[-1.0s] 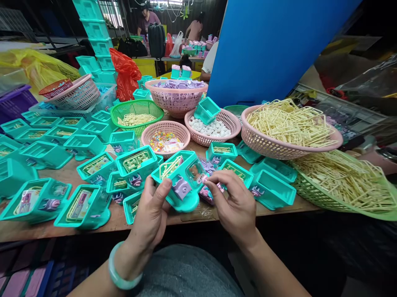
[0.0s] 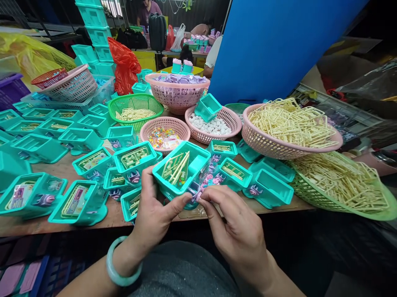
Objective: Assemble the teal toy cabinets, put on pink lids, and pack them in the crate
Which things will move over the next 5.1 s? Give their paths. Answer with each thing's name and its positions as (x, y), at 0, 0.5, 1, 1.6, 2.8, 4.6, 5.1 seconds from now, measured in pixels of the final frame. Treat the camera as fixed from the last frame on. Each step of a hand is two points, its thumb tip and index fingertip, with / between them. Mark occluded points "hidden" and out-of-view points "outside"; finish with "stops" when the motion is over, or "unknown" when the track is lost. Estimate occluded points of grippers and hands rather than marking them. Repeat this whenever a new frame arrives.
teal toy cabinet with yellow parts: (182, 172) (185, 184) (179, 192) (174, 198) outside (14, 191) (11, 184)
left hand: (191, 190)/(167, 169) (193, 205)/(177, 170) (184, 211)/(173, 173) (179, 212)/(171, 174) outside (23, 195)/(8, 184) (39, 146)/(37, 141)
right hand: (205, 201)/(197, 203) (203, 177)/(196, 173) (187, 177)/(185, 184) (181, 186)/(183, 188) unknown

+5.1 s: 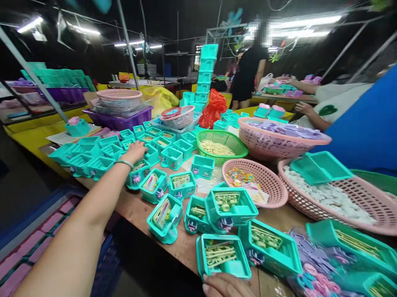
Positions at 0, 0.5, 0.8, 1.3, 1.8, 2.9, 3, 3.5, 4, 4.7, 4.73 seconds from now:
empty teal toy cabinet: (150, 154) (164, 143) (245, 275) outside (310, 286) (233, 150) (234, 147) (222, 145) (292, 218) (317, 257) (313, 256)
purple plastic dispenser piece: hidden hidden hidden hidden hidden hidden hidden (264, 100) (363, 218) outside outside
left hand: (154, 151)/(153, 146) (161, 140)/(159, 139) (284, 264)/(273, 258) outside/(271, 255) outside/(278, 223) (236, 136)/(230, 136) (236, 135)/(230, 135) (213, 132)/(216, 137) (329, 216)/(269, 178) outside/(308, 238) outside/(303, 237)

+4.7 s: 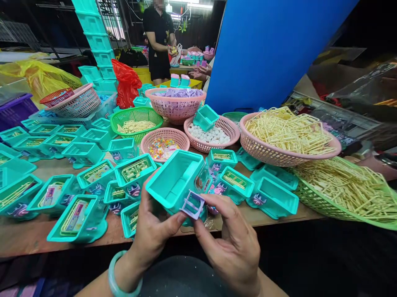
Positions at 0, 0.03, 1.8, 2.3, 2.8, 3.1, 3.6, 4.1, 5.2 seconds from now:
empty teal toy cabinet: (178, 183) (177, 184) (177, 186) (176, 175) (160, 169) (161, 169) (169, 173) (169, 177) (169, 178)
purple plastic dispenser piece: (193, 205) (192, 206) (189, 181) (188, 181) (187, 180) (174, 184) (190, 199) (189, 205) (190, 201)
left hand: (186, 209)/(166, 175) (184, 210)/(165, 176) (180, 186)/(169, 172) (171, 177)/(159, 163) (153, 170)/(140, 154) (156, 177)/(147, 160) (173, 203)/(149, 166) (179, 205)/(153, 168) (186, 210)/(147, 171)
right hand: (199, 213)/(199, 200) (198, 213)/(199, 201) (205, 191)/(193, 174) unknown

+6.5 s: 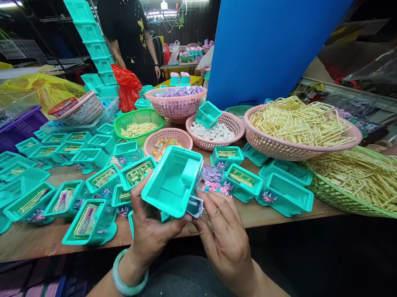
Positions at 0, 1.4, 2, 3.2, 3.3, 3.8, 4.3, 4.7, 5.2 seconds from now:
empty teal toy cabinet: (173, 183) (182, 189) (182, 191) (182, 193) (182, 193) (183, 192) (185, 193) stops
purple plastic dispenser piece: (195, 206) (206, 215) (207, 213) (206, 217) (205, 217) (207, 213) (208, 218) stops
left hand: (191, 214)/(153, 178) (195, 217)/(162, 176) (198, 216)/(163, 177) (196, 219)/(168, 177) (196, 219)/(167, 177) (195, 218)/(166, 176) (196, 221)/(169, 179) (198, 220)/(167, 177) (197, 229)/(167, 179)
right hand: (200, 216)/(195, 194) (201, 215)/(199, 201) (201, 216)/(200, 203) (194, 222)/(197, 208) (195, 221)/(197, 208) (200, 215)/(197, 206) (199, 215)/(200, 205) (203, 226)/(206, 201) (207, 225)/(206, 204)

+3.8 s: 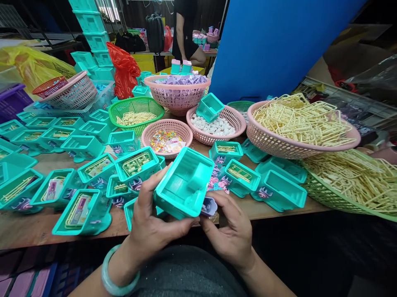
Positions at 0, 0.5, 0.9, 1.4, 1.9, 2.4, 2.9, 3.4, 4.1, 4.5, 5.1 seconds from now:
empty teal toy cabinet: (185, 185) (187, 186) (186, 186) (186, 188) (184, 187) (180, 186) (184, 185) (184, 187) (187, 192) (185, 189) (195, 198)
purple plastic dispenser piece: (208, 207) (210, 212) (209, 211) (210, 213) (206, 214) (196, 208) (200, 206) (202, 213) (207, 223) (196, 213) (195, 215)
left hand: (196, 211)/(169, 168) (196, 214)/(172, 171) (199, 214)/(169, 169) (198, 223)/(169, 171) (196, 220)/(164, 172) (186, 212)/(166, 176) (191, 210)/(171, 177) (199, 221)/(169, 172) (198, 229)/(169, 176) (194, 221)/(170, 174) (203, 232)/(175, 177)
right hand: (201, 209)/(199, 199) (199, 208)/(202, 199) (203, 220)/(210, 195) (207, 219)/(210, 198) (204, 222)/(207, 200) (196, 217)/(198, 198) (196, 210)/(202, 199) (197, 222)/(203, 200) (201, 226)/(204, 208) (191, 240)/(212, 195) (202, 221)/(210, 166)

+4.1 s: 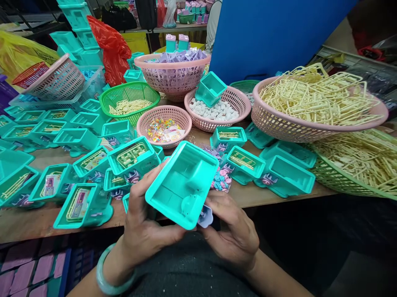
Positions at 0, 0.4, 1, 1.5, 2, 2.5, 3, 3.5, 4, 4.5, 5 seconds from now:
empty teal toy cabinet: (182, 186) (180, 182) (192, 190) (191, 191) (190, 189) (192, 186) (212, 200) (211, 202) (219, 199) (223, 212) (207, 191)
purple plastic dispenser piece: (205, 217) (193, 208) (193, 209) (197, 219) (197, 215) (189, 206) (215, 246) (213, 252) (225, 247) (221, 262) (206, 230)
left hand: (196, 224)/(159, 170) (191, 217)/(163, 166) (202, 226)/(171, 168) (199, 231)/(172, 163) (200, 224)/(178, 169) (198, 220)/(177, 164) (207, 239)/(190, 172) (205, 251)/(174, 172) (206, 241)/(189, 171) (209, 248)/(201, 180) (203, 234)/(176, 160)
right hand: (199, 220)/(201, 202) (189, 235)/(211, 189) (200, 216)/(210, 155) (193, 241)/(191, 188) (190, 219)/(191, 205) (187, 211)/(190, 195) (209, 254)/(230, 156) (204, 247)/(251, 169) (205, 249)/(247, 164) (205, 252)/(252, 172) (200, 227)/(235, 161)

